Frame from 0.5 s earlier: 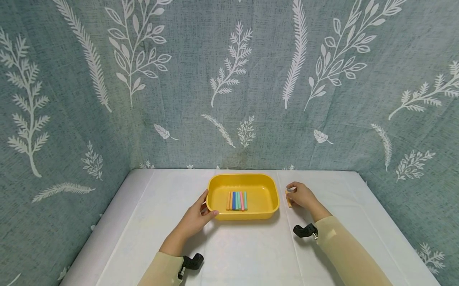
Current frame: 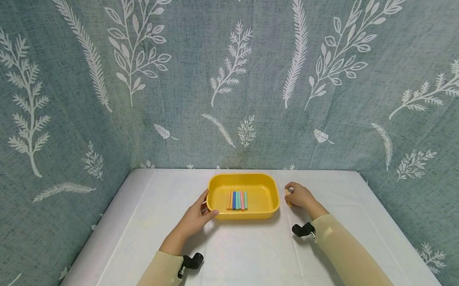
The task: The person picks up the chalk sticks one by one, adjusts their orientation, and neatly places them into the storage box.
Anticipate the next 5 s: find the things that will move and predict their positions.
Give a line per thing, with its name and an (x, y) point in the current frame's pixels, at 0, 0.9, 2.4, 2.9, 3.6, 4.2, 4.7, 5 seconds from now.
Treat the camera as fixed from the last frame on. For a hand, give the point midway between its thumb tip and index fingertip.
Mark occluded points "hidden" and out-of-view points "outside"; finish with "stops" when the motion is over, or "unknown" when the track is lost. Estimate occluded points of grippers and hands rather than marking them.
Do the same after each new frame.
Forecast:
pale orange chalk stick: (288, 199) (289, 196) (259, 187) (252, 192) (249, 198) stops
right hand: (279, 193) (280, 190) (251, 181) (243, 186) (241, 193) stops

